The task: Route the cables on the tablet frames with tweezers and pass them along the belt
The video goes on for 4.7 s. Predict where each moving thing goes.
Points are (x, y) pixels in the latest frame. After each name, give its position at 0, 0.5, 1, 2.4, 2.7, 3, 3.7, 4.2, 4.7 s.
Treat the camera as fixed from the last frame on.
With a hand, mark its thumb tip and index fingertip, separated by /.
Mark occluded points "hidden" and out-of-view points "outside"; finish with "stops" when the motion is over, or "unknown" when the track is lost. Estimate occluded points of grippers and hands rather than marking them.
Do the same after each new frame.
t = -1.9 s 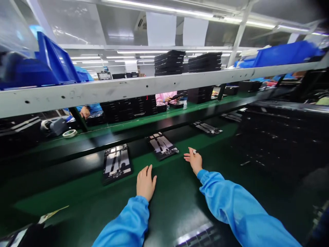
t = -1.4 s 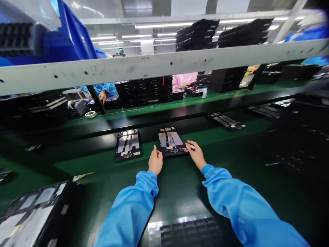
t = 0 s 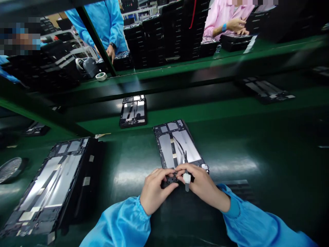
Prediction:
open tablet frame with cables: (178, 150) (178, 148) (178, 148) (177, 148) (178, 148) (176, 147) (176, 147) (172, 145) (172, 144)
black tweezers with white tape: (187, 177) (186, 180) (186, 181) (204, 182) (199, 187) (197, 175) (185, 179) (181, 153) (179, 152)
left hand: (176, 180)/(176, 173) (172, 182)/(174, 181) (166, 186)/(173, 180) (165, 187)/(174, 182) (166, 186)/(173, 182) (169, 201)/(177, 195) (172, 207)/(176, 198) (166, 182)/(171, 177) (166, 182)/(170, 177)
right hand: (179, 174)/(173, 172) (182, 177)/(174, 175) (182, 177)/(174, 174) (191, 179)/(187, 178) (187, 185)/(182, 185) (184, 175)/(182, 174) (176, 180)/(180, 184) (170, 160)/(176, 159) (168, 160)/(174, 161)

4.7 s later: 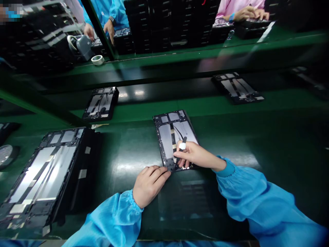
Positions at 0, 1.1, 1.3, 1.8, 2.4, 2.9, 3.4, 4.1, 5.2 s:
open tablet frame with cables: (175, 139) (177, 140) (177, 140) (178, 139) (180, 139) (157, 92) (125, 93) stops
open tablet frame with cables: (236, 88) (236, 88) (236, 88) (236, 88) (236, 88) (236, 88) (218, 83) (186, 148) (181, 147)
black tweezers with white tape: (182, 148) (197, 153) (198, 153) (197, 153) (210, 147) (248, 116) (231, 101) (215, 162) (183, 173)
left hand: (166, 178)/(171, 172) (166, 176)/(174, 171) (166, 176)/(173, 171) (166, 176)/(175, 169) (169, 175)/(175, 169) (154, 115)/(158, 108) (204, 108)/(203, 103) (163, 177)/(165, 156) (171, 175)/(171, 177)
right hand: (170, 155)/(175, 156) (186, 156)/(189, 159) (185, 156)/(189, 159) (186, 155)/(190, 160) (196, 143)/(198, 148) (241, 110)/(235, 109) (229, 101)/(229, 95) (206, 167)/(202, 152) (176, 173)/(170, 168)

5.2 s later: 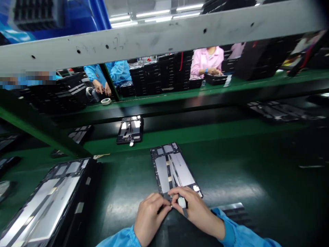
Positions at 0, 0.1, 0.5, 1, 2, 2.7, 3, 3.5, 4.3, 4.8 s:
black tweezers with white tape: (181, 202) (183, 202) (180, 206) (181, 205) (197, 209) (195, 211) (194, 214) (187, 210) (181, 180) (179, 181)
left hand: (170, 206)/(170, 208) (170, 205)/(170, 210) (166, 214)/(171, 205) (163, 215)/(171, 206) (165, 214)/(172, 205) (163, 214)/(170, 209) (164, 216)/(171, 210) (168, 237)/(177, 232) (163, 217)/(170, 208) (163, 216)/(169, 208)
right hand: (175, 203)/(168, 196) (176, 203)/(169, 196) (182, 206)/(167, 197) (179, 203)/(168, 196) (186, 207)/(179, 202) (186, 210)/(179, 208) (183, 214)/(178, 212) (176, 215)/(179, 217) (171, 187)/(177, 188) (170, 189)/(175, 191)

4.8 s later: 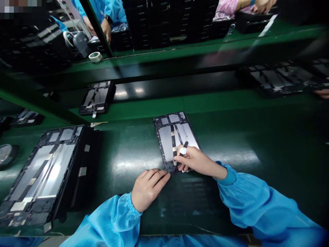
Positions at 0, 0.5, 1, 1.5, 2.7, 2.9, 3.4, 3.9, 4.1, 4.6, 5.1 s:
open tablet frame with cables: (176, 141) (176, 141) (176, 142) (176, 141) (177, 142) (177, 141) (178, 141) (179, 142) (179, 140) (185, 135) (188, 133)
black tweezers with white tape: (182, 152) (182, 151) (196, 153) (196, 156) (199, 152) (199, 152) (203, 152) (210, 144) (214, 145) (223, 163) (225, 171)
left hand: (164, 181)/(170, 174) (164, 181)/(170, 174) (163, 180)/(172, 174) (164, 180)/(173, 173) (163, 179)/(171, 173) (161, 179)/(171, 174) (162, 178)/(171, 173) (173, 172)/(167, 150) (172, 170)/(157, 146) (172, 173)/(157, 145) (171, 173)/(157, 145)
right hand: (172, 158)/(177, 160) (172, 158)/(177, 159) (184, 155)/(187, 159) (185, 158)/(189, 163) (187, 153)/(192, 158) (187, 154)/(191, 157) (191, 150)/(193, 153) (197, 141)/(197, 137) (198, 145)/(204, 142) (203, 160)/(210, 160) (203, 163)/(211, 167)

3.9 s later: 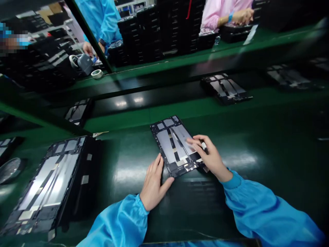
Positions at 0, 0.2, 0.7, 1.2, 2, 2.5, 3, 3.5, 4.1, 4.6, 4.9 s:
open tablet frame with cables: (176, 146) (174, 144) (178, 139) (181, 138) (186, 135) (185, 135) (180, 139) (175, 145) (178, 142) (177, 145) (175, 147)
black tweezers with white tape: (204, 146) (206, 147) (214, 163) (217, 171) (220, 183) (219, 181) (216, 168) (210, 159) (214, 165) (213, 163) (212, 160)
left hand: (171, 176)/(164, 154) (169, 174)/(155, 151) (168, 176)/(154, 150) (167, 176)/(155, 151) (166, 177)/(156, 152) (165, 176)/(161, 155) (163, 175)/(161, 155) (164, 174)/(161, 157) (165, 174)/(165, 158) (167, 177)/(166, 161) (165, 177)/(167, 164)
right hand: (192, 144)/(192, 140) (191, 148)/(198, 145) (197, 162)/(203, 161) (197, 165)/(203, 168) (197, 171)/(201, 181) (198, 170)/(200, 179) (197, 163)/(203, 165) (195, 160)/(199, 155) (196, 163)/(201, 161) (197, 162)/(201, 158) (197, 160)/(200, 156)

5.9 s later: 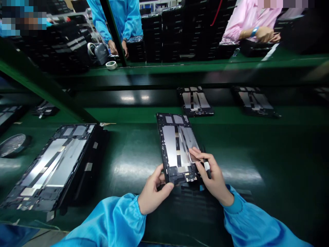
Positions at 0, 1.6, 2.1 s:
open tablet frame with cables: (179, 148) (190, 138) (189, 137)
black tweezers with white tape: (206, 165) (214, 165) (210, 162)
right hand: (196, 162)/(195, 159) (204, 164)/(204, 160) (202, 164)/(200, 155)

